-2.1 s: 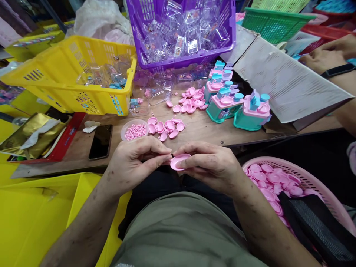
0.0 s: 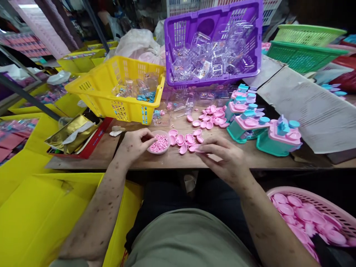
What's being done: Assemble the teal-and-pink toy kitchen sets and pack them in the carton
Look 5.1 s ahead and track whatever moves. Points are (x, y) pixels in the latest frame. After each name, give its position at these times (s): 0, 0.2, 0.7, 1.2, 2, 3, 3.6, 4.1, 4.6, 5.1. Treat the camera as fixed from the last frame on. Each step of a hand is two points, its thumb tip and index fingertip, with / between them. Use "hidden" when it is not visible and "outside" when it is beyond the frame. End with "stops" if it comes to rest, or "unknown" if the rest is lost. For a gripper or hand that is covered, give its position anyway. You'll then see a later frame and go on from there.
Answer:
pink oval toy dish: (199, 150) (186, 154) (190, 170) (192, 178) (207, 147) stops
pink oval toy dish: hidden hidden hidden hidden hidden (204, 156) (193, 171) (197, 186) stops
tiny pink peg: hidden hidden hidden hidden hidden hidden (173, 155) (192, 181) (197, 184) (195, 186)
left hand: (156, 139)/(155, 140) (160, 138)/(161, 136) (188, 165)/(187, 159) (189, 177)/(196, 180) (152, 144)/(152, 145) (151, 139)/(156, 137) (173, 157)/(171, 154) (187, 179)/(198, 179) (189, 181)/(208, 184) (188, 183)/(207, 188)
right hand: (199, 152)/(195, 151) (188, 159)/(183, 159) (193, 180)/(189, 180) (197, 190)/(192, 189) (211, 133)/(205, 128) (208, 160)/(206, 161) (195, 178)/(192, 177) (201, 195)/(196, 196) (204, 199)/(200, 199) (202, 197)/(199, 198)

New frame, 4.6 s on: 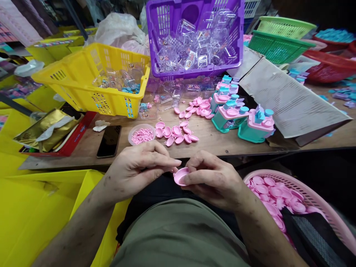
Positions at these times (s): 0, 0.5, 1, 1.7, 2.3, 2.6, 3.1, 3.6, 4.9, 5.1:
pink oval toy dish: (181, 176) (181, 175) (182, 170) (194, 132) stops
pink oval toy dish: hidden hidden hidden hidden (200, 117) (191, 126) (180, 149) (179, 166) (181, 160) (182, 158)
tiny pink peg: hidden hidden hidden hidden hidden hidden (162, 143) (171, 160) (175, 156) hidden
left hand: (169, 168)/(185, 168) (169, 170)/(185, 172) (171, 171)/(184, 152) (135, 137)/(137, 138) (137, 131)/(142, 131) (139, 130)/(143, 131) (160, 147)/(163, 140) (167, 161)/(180, 150) (171, 156)/(176, 155) (170, 156)/(176, 156)
right hand: (184, 183)/(179, 183) (183, 182)/(178, 182) (184, 178)/(183, 174) (195, 115)/(189, 111) (195, 120)/(197, 121) (187, 129)/(187, 128) (179, 158)/(171, 156) (182, 177)/(173, 177) (183, 172)/(180, 169) (183, 169)/(179, 166)

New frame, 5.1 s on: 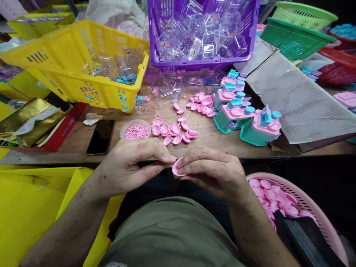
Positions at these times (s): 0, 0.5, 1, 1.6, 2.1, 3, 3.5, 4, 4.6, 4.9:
pink oval toy dish: (179, 167) (202, 135) (197, 134) (197, 134) (197, 134) (197, 134) (197, 134) hidden hidden hidden
pink oval toy dish: hidden hidden hidden (186, 115) (185, 177) (194, 201) (212, 146) (203, 136) (197, 129) (197, 129)
pink oval toy dish: (177, 106) (177, 106) (177, 106) (177, 106) (177, 106) (177, 106) (177, 106) (177, 106) (178, 101) (177, 127)
tiny pink peg: hidden hidden hidden (135, 123) (163, 166) (185, 196) hidden hidden hidden hidden
left hand: (166, 164)/(173, 167) (150, 132)/(153, 117) (134, 133)/(132, 136) (134, 125)/(135, 122) (161, 163)/(170, 162) (177, 192)/(177, 201) (157, 146)/(158, 135) unknown
right hand: (181, 180)/(176, 178) (200, 141)/(199, 139) (190, 114)/(186, 111) (182, 117)/(187, 119) (171, 188)/(183, 186) (183, 214)/(192, 210) (203, 150)/(204, 148) (188, 115)/(187, 118) (178, 104)/(175, 106) (178, 130)/(175, 130)

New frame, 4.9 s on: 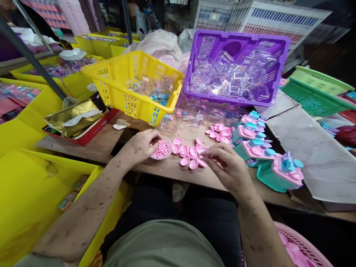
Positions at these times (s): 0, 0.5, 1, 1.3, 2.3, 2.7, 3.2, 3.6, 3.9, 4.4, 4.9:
pink oval toy dish: (204, 154) (201, 173) (200, 176) (201, 178) (177, 168) (166, 157) (171, 154) (174, 156) (184, 167) (197, 191) (207, 213)
tiny pink peg: hidden hidden hidden hidden hidden hidden hidden hidden (171, 156) (190, 183) (196, 202)
left hand: (156, 144)/(160, 144) (156, 146)/(159, 146) (155, 141)/(160, 142) (153, 142)/(156, 144) (158, 145)/(165, 145) (160, 143)/(155, 142) (163, 146)/(158, 143) (163, 143)/(167, 143) (170, 157)/(175, 156) (192, 186)/(190, 182) (203, 211)/(197, 207)
right hand: (205, 156)/(202, 156) (201, 178)/(199, 177) (201, 182)/(197, 181) (200, 183)/(197, 182) (176, 171)/(176, 173) (163, 158)/(163, 161) (166, 155)/(165, 157) (168, 155)/(167, 155) (181, 174)/(180, 174) (194, 200)/(194, 201) (205, 225)/(203, 229)

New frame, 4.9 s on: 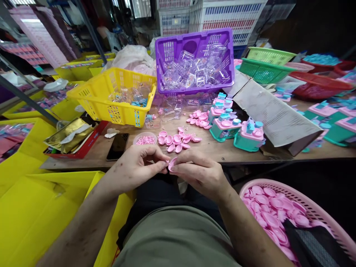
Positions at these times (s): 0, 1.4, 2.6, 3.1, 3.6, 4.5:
pink oval toy dish: (173, 165) (192, 145) stops
pink oval toy dish: hidden (195, 120) (172, 147) (182, 153) (198, 138) (197, 138)
right hand: (174, 173)/(168, 172) (193, 124)/(190, 122) (174, 155)/(175, 153) (184, 159)/(186, 157) (199, 137)/(199, 139) (192, 119)/(189, 121)

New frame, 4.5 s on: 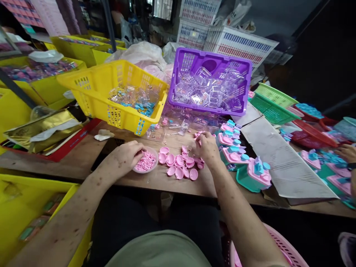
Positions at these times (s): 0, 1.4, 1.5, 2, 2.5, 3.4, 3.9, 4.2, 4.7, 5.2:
pink oval toy dish: (199, 139) (192, 220) (194, 225) (204, 241) (195, 236) (213, 175) (208, 169) stops
pink oval toy dish: hidden hidden hidden hidden hidden hidden hidden (203, 148) (207, 155) (197, 189)
tiny pink peg: hidden (173, 193) (174, 204) hidden hidden hidden hidden hidden hidden hidden
left hand: (143, 153)/(145, 155) (172, 201)/(174, 190) (174, 206)/(178, 198) (175, 208)/(194, 207) (168, 208)/(192, 208) (141, 158)/(136, 156) (140, 158)/(137, 160) (140, 154)/(139, 155) (141, 159)/(142, 161) (145, 155)/(144, 155)
right hand: (197, 142)/(194, 142) (173, 213)/(177, 209) (175, 217)/(178, 212) (176, 226)/(181, 222) (174, 225)/(177, 223) (205, 175)/(203, 174) (201, 150)/(200, 149) (201, 149)/(199, 150) (204, 157)/(204, 155) (191, 194)/(194, 195)

